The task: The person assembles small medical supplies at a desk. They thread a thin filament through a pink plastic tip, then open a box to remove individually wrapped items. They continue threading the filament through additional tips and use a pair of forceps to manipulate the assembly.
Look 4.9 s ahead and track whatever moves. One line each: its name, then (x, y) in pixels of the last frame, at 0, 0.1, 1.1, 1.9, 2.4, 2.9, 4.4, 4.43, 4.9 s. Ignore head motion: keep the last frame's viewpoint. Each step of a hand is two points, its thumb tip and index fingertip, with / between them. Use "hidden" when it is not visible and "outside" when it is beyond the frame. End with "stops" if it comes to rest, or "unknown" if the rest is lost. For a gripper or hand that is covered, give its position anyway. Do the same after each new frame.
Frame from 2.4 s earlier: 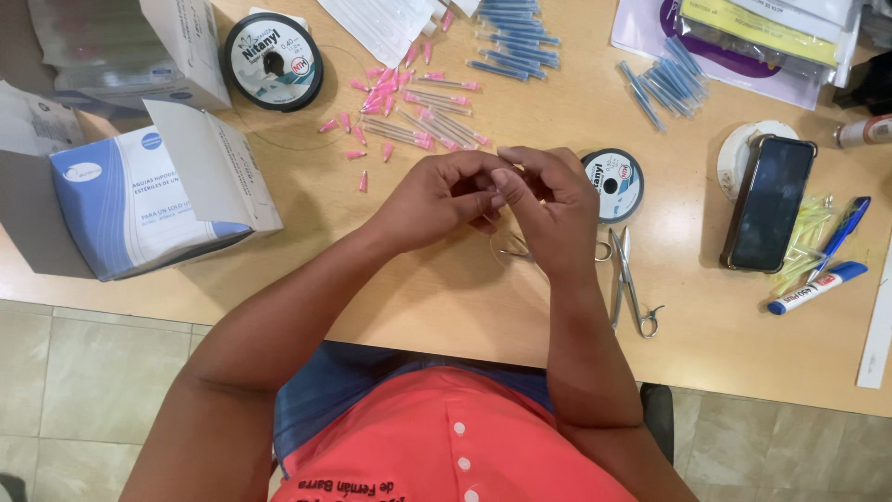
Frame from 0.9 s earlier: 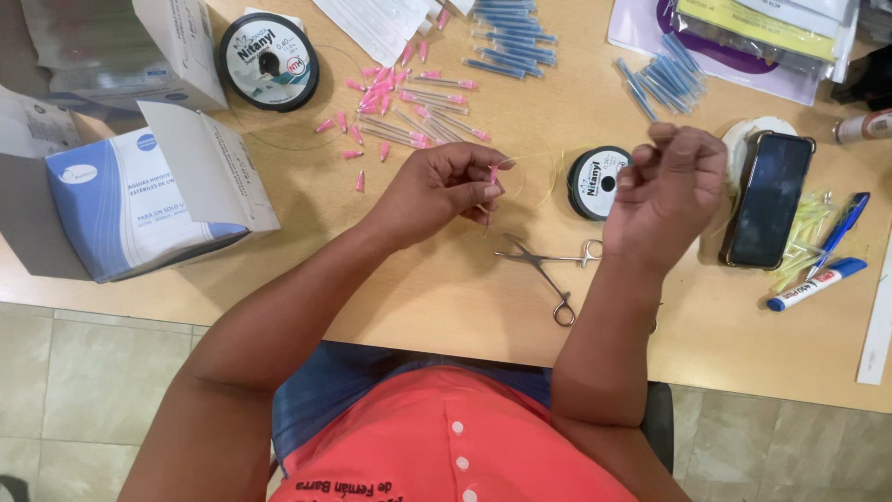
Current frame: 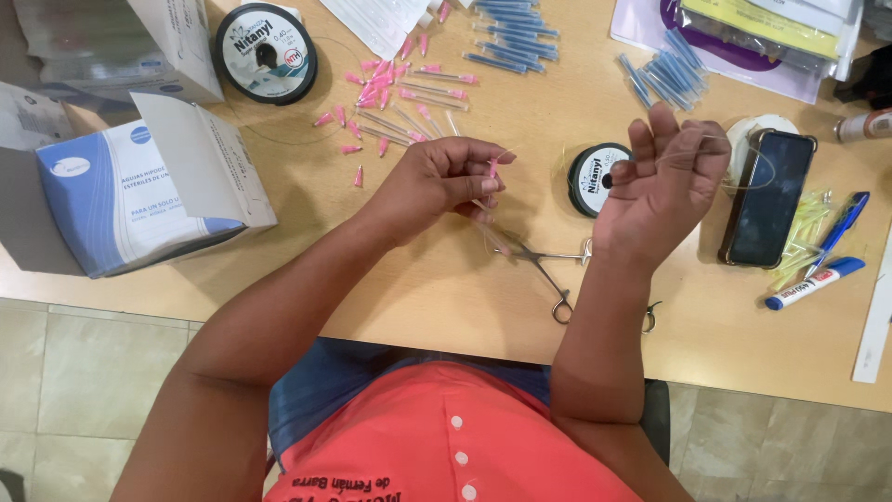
needle with pink plastic hub: (491, 183) (490, 181) (427, 104) (494, 209) (481, 181) (482, 182) (494, 204) stops
thin nylon filament: (746, 174) (489, 237) (467, 179) (571, 267) (610, 277) (492, 275) (489, 299) (487, 298) (536, 98)
left hand: (497, 184)/(508, 158) (497, 182)/(508, 157) (428, 110)/(435, 70) (501, 211)/(514, 188) (488, 180)/(501, 156) (490, 181)/(501, 156) (497, 199)/(511, 172) stops
right hand: (686, 130)/(686, 127) (629, 137)/(671, 110) (491, 188)/(487, 176) (539, 164)/(537, 155) (665, 128)/(687, 106) (592, 153)/(588, 146) (529, 149)/(530, 152) (544, 141)/(543, 144) (551, 141)/(550, 147)

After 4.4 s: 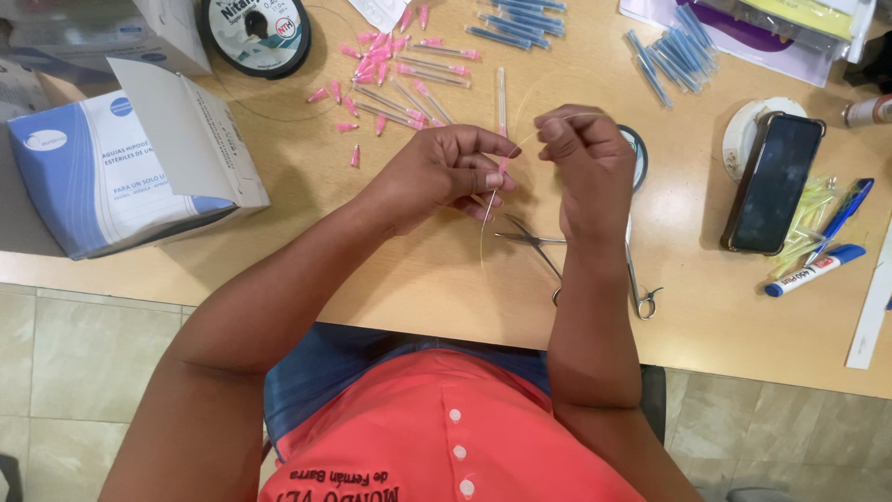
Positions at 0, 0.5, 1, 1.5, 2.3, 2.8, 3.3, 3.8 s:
needle with pink plastic hub: (496, 184) (499, 179) (498, 180) (498, 181) (497, 181) (498, 178) (467, 110) (466, 111)
thin nylon filament: (489, 282) (543, 71) (555, 59) (558, 53) (557, 52) (557, 53) (496, 137) (504, 133)
left hand: (500, 180)/(514, 151) (501, 176)/(511, 151) (503, 177)/(511, 152) (505, 176)/(511, 154) (505, 178)/(511, 155) (505, 177)/(511, 155) (477, 119)/(466, 104) (484, 124)/(471, 110)
right hand: (551, 118)/(549, 121) (557, 117)/(556, 125) (542, 127)/(543, 127) (537, 125)/(538, 128) (518, 139)/(522, 136) (518, 137)/(523, 135) (526, 132)/(515, 120) (512, 136)/(517, 134)

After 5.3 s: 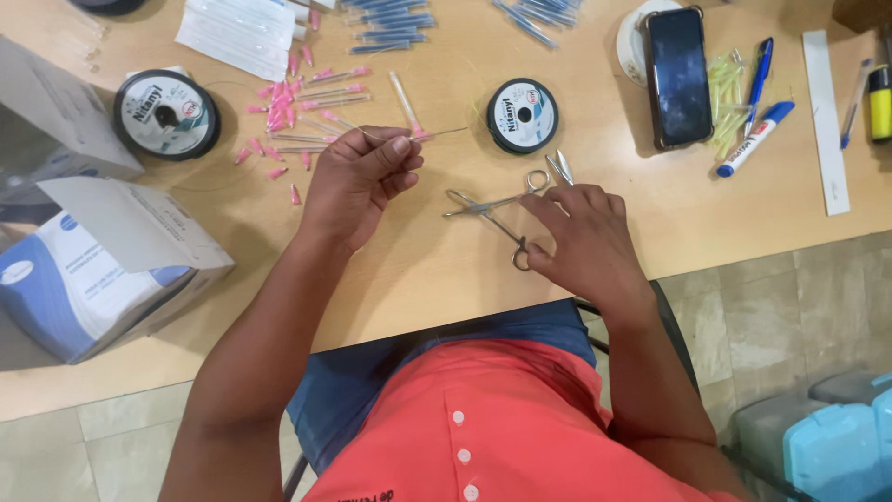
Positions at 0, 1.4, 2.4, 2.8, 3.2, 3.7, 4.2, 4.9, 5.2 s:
needle with pink plastic hub: (435, 134) (381, 95) (398, 102) (399, 100) (404, 102) (404, 108) (402, 110) (402, 128) (407, 117)
thin nylon filament: (477, 112) (439, 56) (426, 41) (428, 41) (431, 44) (438, 47) (440, 70) (433, 108) (437, 41)
curved metal forceps: (496, 216) (425, 179) (411, 151) (410, 151) (411, 151) (408, 156) (410, 159) (403, 160) (413, 166)
left hand: (406, 144)/(405, 136) (349, 107)/(352, 114) (364, 111)/(368, 110) (365, 113)/(371, 110) (368, 115)/(373, 112) (365, 121)/(371, 120) (361, 122)/(373, 123) stops
right hand: (532, 251)/(526, 203) (412, 253)/(436, 214) (398, 203)/(412, 198) (395, 199)/(410, 198) (395, 197)/(411, 197) (391, 202)/(413, 199) (394, 205)/(415, 203) (380, 198)/(417, 201) (396, 213)/(414, 213)

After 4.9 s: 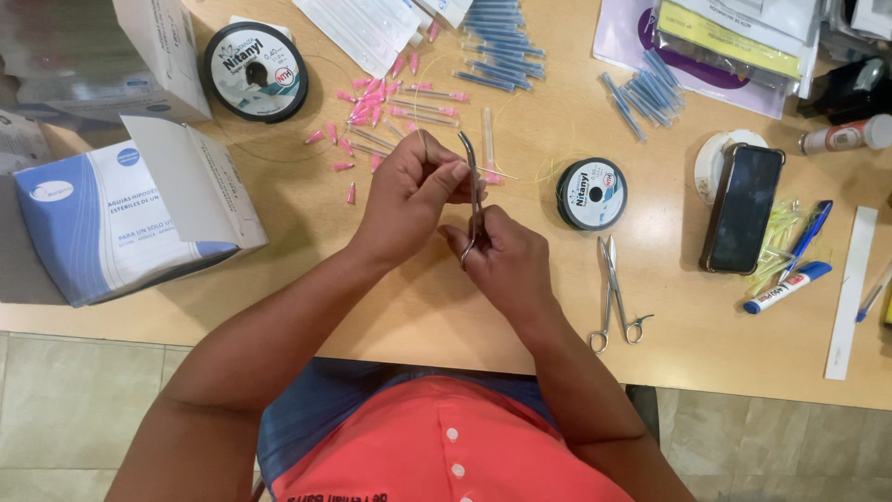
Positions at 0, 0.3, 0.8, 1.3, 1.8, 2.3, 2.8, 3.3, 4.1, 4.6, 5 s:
needle with pink plastic hub: (493, 174) (503, 166) (494, 146) (494, 146) (504, 170) (599, 161) (519, 146) hidden hidden hidden (640, 137)
thin nylon filament: (537, 170) (569, 113) (560, 92) (540, 121) (521, 149) (502, 176) (485, 141) (480, 159) (506, 123) (465, 63) (500, 117)
curved metal forceps: (475, 198) (482, 207) (489, 205) (508, 247) stops
left hand: (461, 160)/(461, 162) (466, 161)/(468, 165) (458, 151)/(466, 153) (447, 142)/(462, 152) (462, 159)/(473, 168) (473, 162)/(475, 167) (448, 134)/(445, 145) (453, 148)/(440, 166) (410, 105)/(407, 124) (473, 158)/(464, 168) (397, 94)/(394, 110)
right hand: (442, 230)/(476, 244) (451, 249)/(467, 254) (451, 260)/(469, 225) (513, 303)/(535, 240) (470, 182)/(479, 161) (553, 164)/(553, 167) (506, 159)/(504, 162) (502, 168)/(511, 161) (586, 143)/(583, 146) (490, 163)/(495, 165) (607, 134)/(597, 139)

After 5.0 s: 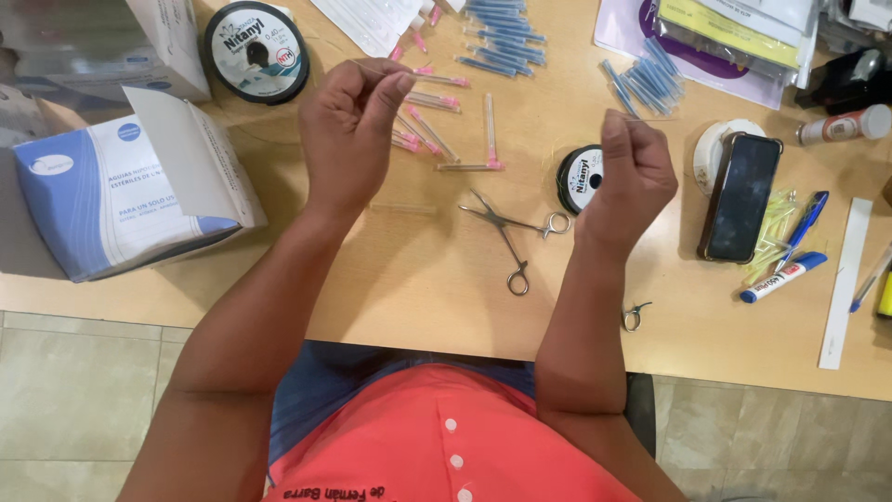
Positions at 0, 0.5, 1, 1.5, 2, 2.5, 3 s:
needle with pink plastic hub: (648, 120) (658, 119) (668, 117) (659, 120) (649, 122) (639, 124) hidden
thin nylon filament: (509, 98) (490, 151) (529, 105) (466, 56) (556, 68) (515, 104) (552, 85)
left hand: (407, 71)/(404, 89) (486, 149)/(472, 162) (427, 95)/(420, 115) (483, 144)/(471, 159) (478, 140)/(467, 155) (426, 85)/(425, 90) (329, 55)/(333, 28)
right hand: (615, 117)/(605, 123) (496, 150)/(499, 148) (633, 115)/(627, 133) (495, 152)/(499, 146) (507, 151)/(509, 147) (607, 123)/(598, 137) (550, 135)/(553, 129)

